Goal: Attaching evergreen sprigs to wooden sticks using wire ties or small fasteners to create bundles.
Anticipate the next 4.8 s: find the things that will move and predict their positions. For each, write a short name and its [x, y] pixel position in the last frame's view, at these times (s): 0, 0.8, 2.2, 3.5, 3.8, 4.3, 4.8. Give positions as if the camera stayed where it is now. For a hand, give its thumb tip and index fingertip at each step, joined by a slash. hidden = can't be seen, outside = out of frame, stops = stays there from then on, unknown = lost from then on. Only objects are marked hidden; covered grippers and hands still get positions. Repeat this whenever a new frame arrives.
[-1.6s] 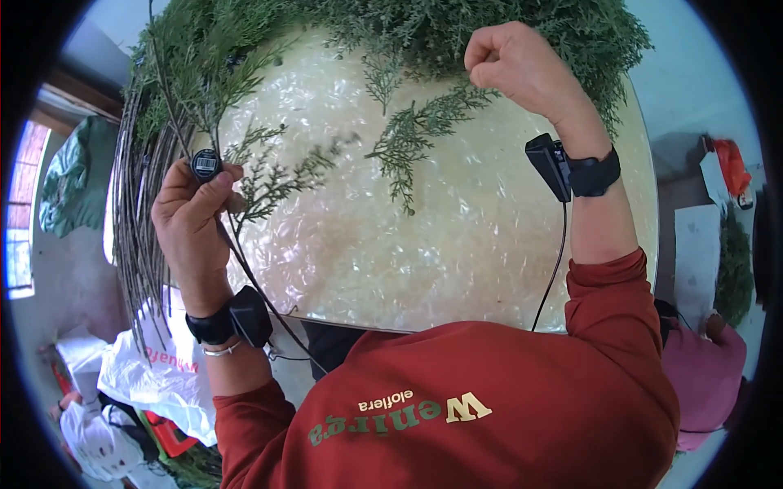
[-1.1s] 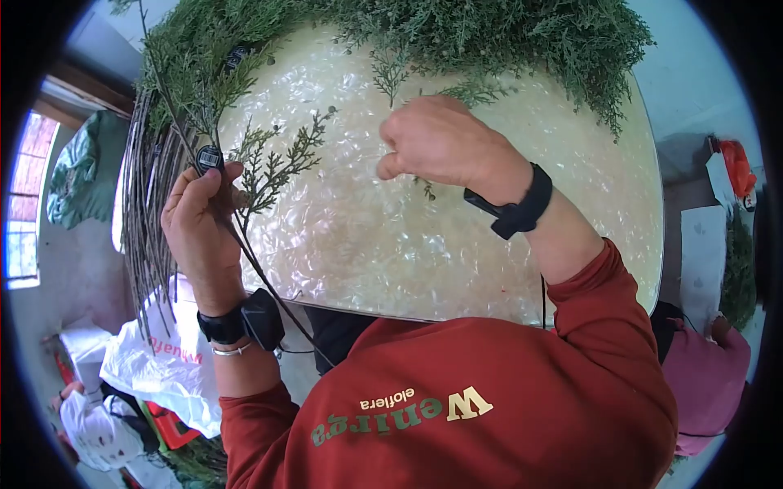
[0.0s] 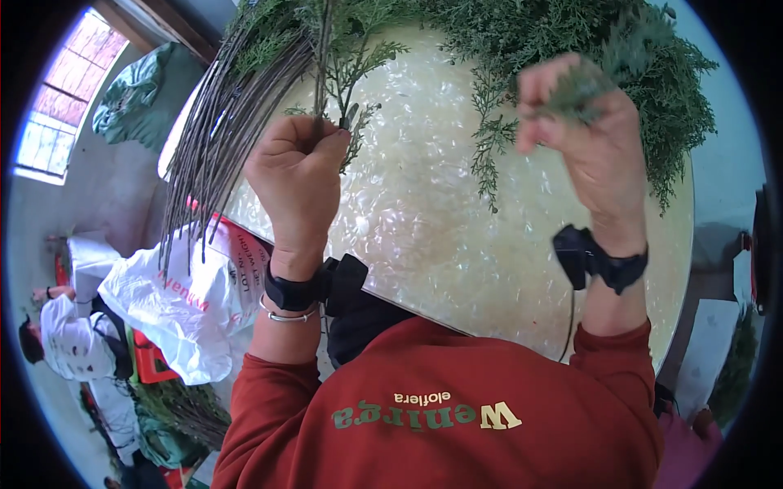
long forked stick with evergreen foliage: [323, 128] [335, 151] [337, 147] [340, 144] [341, 143] [341, 137] [302, 140]
evergreen sprig: [593, 76] [402, 86] [408, 91] [412, 94] [411, 92] [403, 94] [233, 126]
left hand: [341, 134]/[333, 130] [342, 138]/[336, 134] [345, 136]/[339, 136] [349, 137]/[344, 140] [351, 139]/[346, 141] [338, 148]/[334, 141] [305, 149]/[302, 142]
right hand: [535, 121]/[539, 94] [362, 128]/[367, 107] [375, 118]/[376, 115] [366, 131]/[374, 119] [364, 133]/[371, 119] [364, 132]/[369, 134] [333, 155]/[338, 156]

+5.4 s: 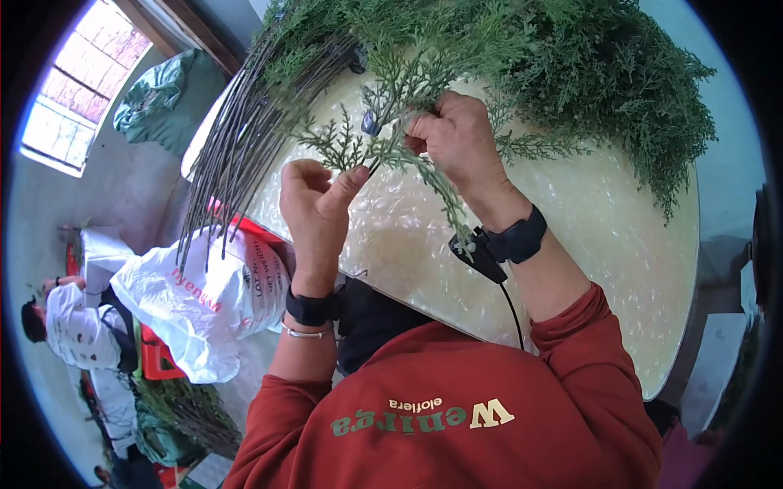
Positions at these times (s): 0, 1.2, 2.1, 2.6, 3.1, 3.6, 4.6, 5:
long forked stick with evergreen foliage: [371, 165] [371, 160] [368, 156] [368, 150] [363, 158] [289, 140] [371, 89] [356, 93]
evergreen sprig: [330, 141] [308, 127] [321, 115] [337, 122] [318, 116] [240, 66] hidden hidden
evergreen sprig: hidden hidden hidden hidden hidden hidden [528, 37] [582, 29]
left hand: [354, 172]/[341, 179] [362, 158]/[370, 170] [365, 154]/[360, 147] [358, 153]/[357, 160] [354, 161]/[358, 171] [296, 120]/[295, 132] [377, 85]/[374, 87] [366, 89]/[362, 87]
right hand: [405, 124]/[402, 127] [414, 102]/[404, 110] [397, 111]/[392, 121] [386, 122]/[382, 130] [373, 123]/[368, 129] [517, 123]/[506, 118] [534, 67]/[534, 60] [527, 42]/[521, 29]

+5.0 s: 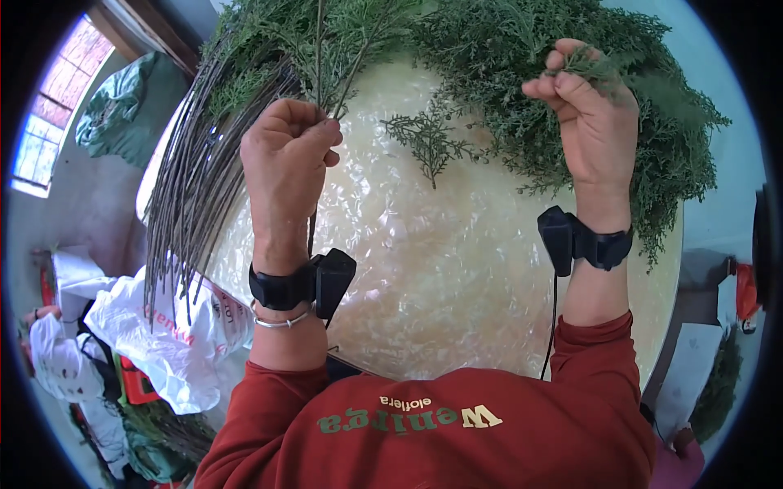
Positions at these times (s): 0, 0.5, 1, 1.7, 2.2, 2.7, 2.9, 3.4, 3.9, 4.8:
long forked stick with evergreen foliage: [322, 128] [356, 133] [364, 135] [369, 137] [374, 137] [359, 140] [326, 132] [314, 127] [333, 122] [349, 115]
evergreen sprig: [612, 73] [482, 102] [467, 107] [466, 108] [466, 112] [468, 115] [418, 92] [376, 91] [388, 98] [399, 104]
small evergreen sprig: [428, 144] [428, 144] [428, 144] [428, 144] [428, 144] [428, 144] [428, 144] [428, 144] [421, 178] [411, 181]
left hand: [333, 124]/[329, 120] [367, 129]/[358, 127] [375, 129]/[365, 129] [375, 132]/[366, 134] [378, 138]/[369, 137] [367, 138]/[355, 134] [339, 130]/[329, 124] [320, 124]/[313, 117] [338, 117]/[333, 117] [362, 109]/[352, 97]
right hand: [540, 77]/[535, 60] [411, 114]/[406, 111] [407, 119]/[400, 112] [406, 121]/[399, 118] [399, 127]/[397, 126] [382, 134]/[380, 131] [410, 121]/[408, 117] [436, 116]/[423, 95] [429, 173]/[424, 164] [505, 199]/[485, 189]

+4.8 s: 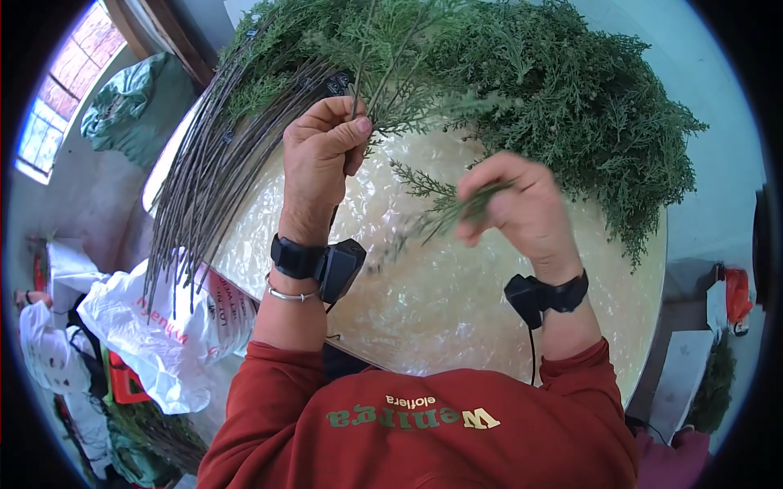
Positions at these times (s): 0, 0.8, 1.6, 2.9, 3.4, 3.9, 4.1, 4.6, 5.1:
long forked stick with evergreen foliage: [357, 125] [369, 127] [375, 136] [383, 146] stops
evergreen sprig: [401, 116] [421, 131] hidden hidden hidden hidden hidden hidden hidden
evergreen sprig: [440, 218] [464, 262] [467, 106] [452, 117] [453, 116] [457, 113] [457, 113] [465, 111] [469, 113]
left hand: [369, 119]/[360, 109] [386, 121]/[377, 115] [389, 137]/[386, 139] [385, 133]/[389, 144] [387, 131]/[390, 144] [388, 133]/[391, 146] [388, 135]/[388, 149] stops
right hand: [494, 198]/[476, 190] [494, 244]/[495, 239] [429, 125]/[428, 116] [415, 127]/[417, 123] [417, 125]/[413, 122] [416, 129]/[412, 125] [413, 132]/[412, 126] [412, 137]/[414, 124] [405, 138]/[409, 126]

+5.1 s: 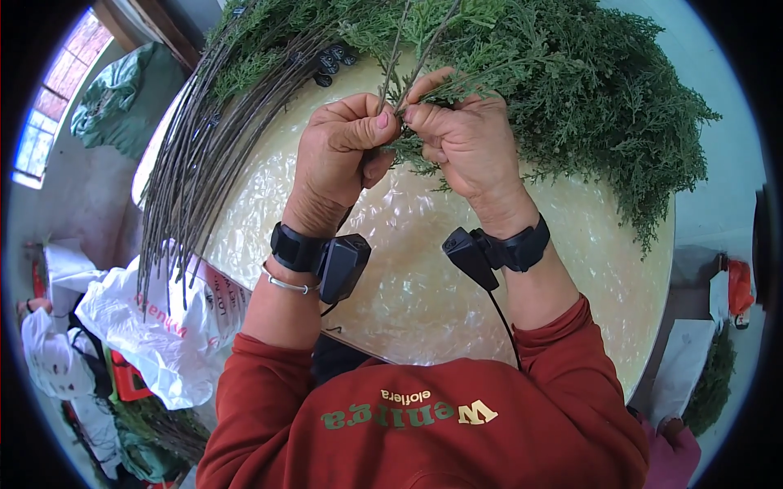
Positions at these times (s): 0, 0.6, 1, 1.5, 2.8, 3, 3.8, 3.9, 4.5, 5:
long forked stick with evergreen foliage: [385, 120] [331, 103] [328, 106] [345, 102] [378, 102] [378, 106] [388, 107] [385, 107] [381, 99] [382, 101]
evergreen sprig: [477, 81] [417, 109] hidden hidden hidden hidden hidden hidden hidden hidden
small evergreen sprig: [415, 156] [415, 156] [455, 179] [496, 95] [493, 92] [491, 94] stops
left hand: [390, 106]/[388, 127] [345, 89]/[343, 93] [350, 101]/[343, 93] [365, 109]/[362, 96] [404, 115]/[393, 100] [401, 115]/[391, 104] [406, 117]/[401, 103] [404, 113]/[400, 99] [393, 104]/[385, 105] [388, 103]/[383, 106]
right hand: [407, 107]/[411, 95] [495, 126]/[491, 111] [492, 204]/[499, 188] [452, 104]/[452, 77] [432, 87]/[446, 64] [429, 89]/[441, 69] [426, 96]/[433, 83] [423, 97]/[430, 84] [424, 92]/[437, 77] [421, 96]/[430, 83]

